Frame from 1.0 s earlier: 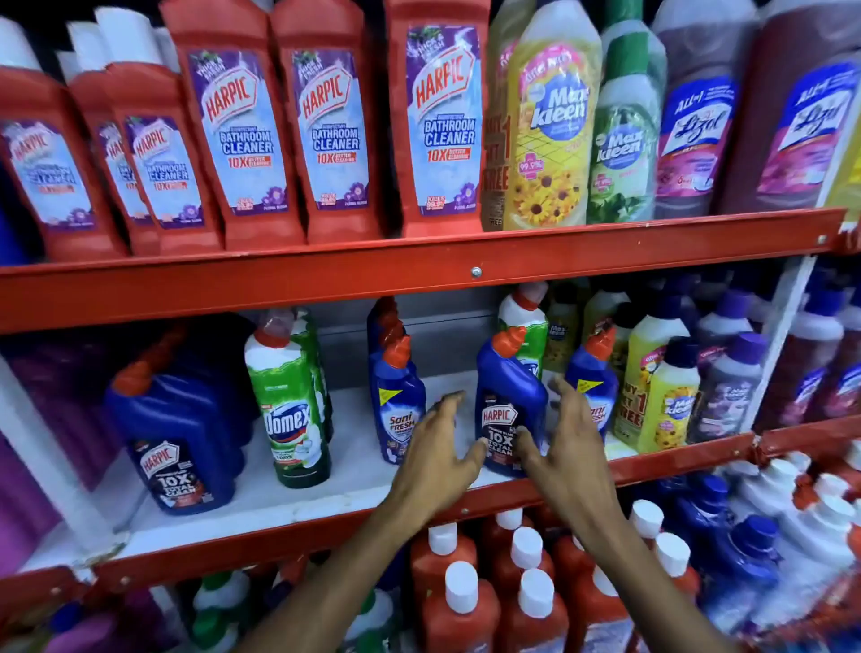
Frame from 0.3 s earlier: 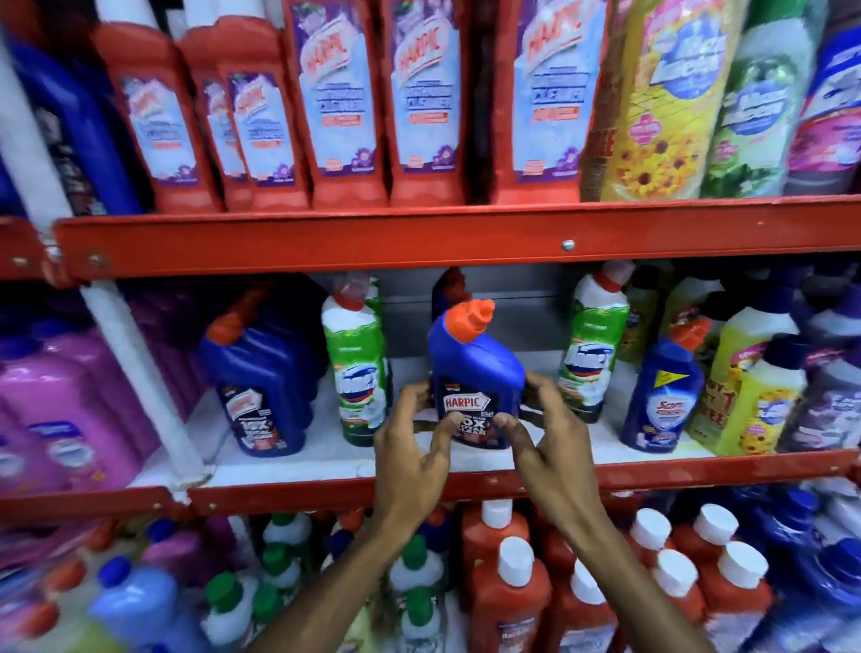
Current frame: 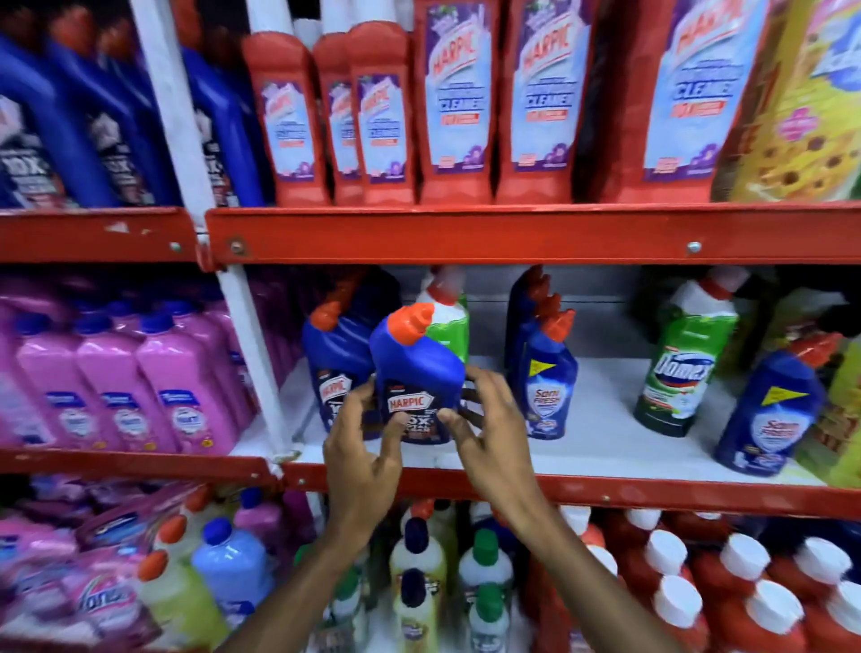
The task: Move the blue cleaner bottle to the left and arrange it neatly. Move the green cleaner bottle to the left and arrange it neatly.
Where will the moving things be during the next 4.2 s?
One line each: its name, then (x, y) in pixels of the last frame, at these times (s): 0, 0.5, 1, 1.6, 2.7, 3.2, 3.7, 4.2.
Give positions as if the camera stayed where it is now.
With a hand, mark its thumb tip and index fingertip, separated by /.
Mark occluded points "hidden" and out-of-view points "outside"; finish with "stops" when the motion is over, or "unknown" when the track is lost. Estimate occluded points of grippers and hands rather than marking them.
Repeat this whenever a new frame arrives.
blue Harpic toilet cleaner bottle: (417, 380) (340, 391) stops
green Domex cleaner bottle: (687, 354) (687, 354) (687, 354) (687, 354) (561, 366) (439, 373) stops
left hand: (400, 413)/(378, 384) (327, 427)/(309, 407) (454, 439)/(444, 380) (650, 417)/(634, 365) (541, 414)/(521, 363) (436, 424)/(422, 383) (473, 431)/(462, 384) (666, 461)/(673, 399)
right hand: (443, 409)/(450, 368) (358, 420)/(375, 388) (507, 430)/(519, 382) (677, 426)/(715, 396) (566, 418)/(577, 386) (462, 431)/(462, 400) (526, 433)/(534, 397) (743, 462)/(761, 430)

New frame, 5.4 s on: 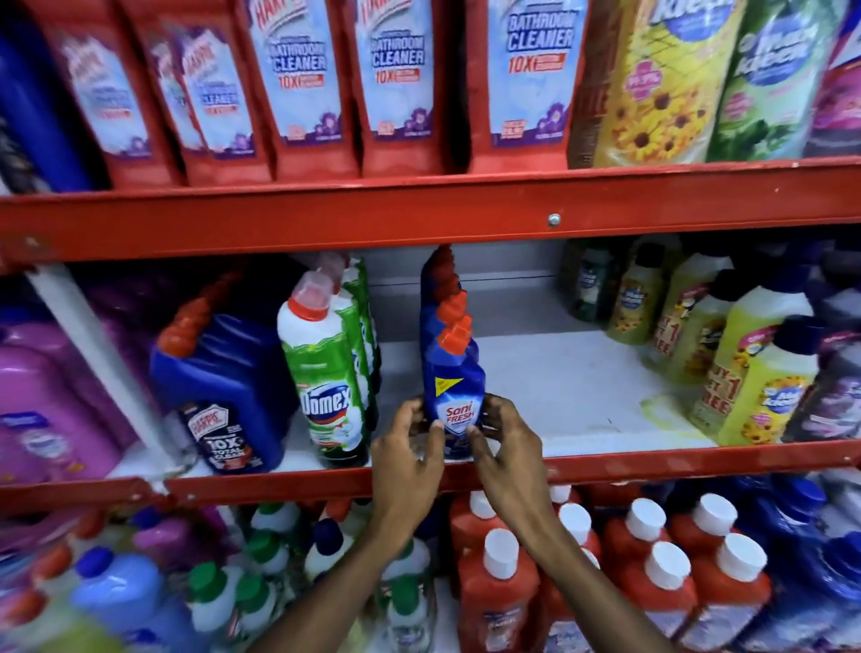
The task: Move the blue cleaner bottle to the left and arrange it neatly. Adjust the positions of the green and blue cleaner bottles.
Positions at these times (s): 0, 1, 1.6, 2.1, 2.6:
left hand: (438, 421)/(432, 401) (438, 396)/(424, 374) (295, 406)/(290, 380) (312, 390)/(335, 378) (189, 438)/(184, 415)
right hand: (475, 431)/(473, 400) (480, 401)/(482, 371) (375, 402)/(382, 377) (372, 395)/(347, 406) (295, 430)/(274, 419)

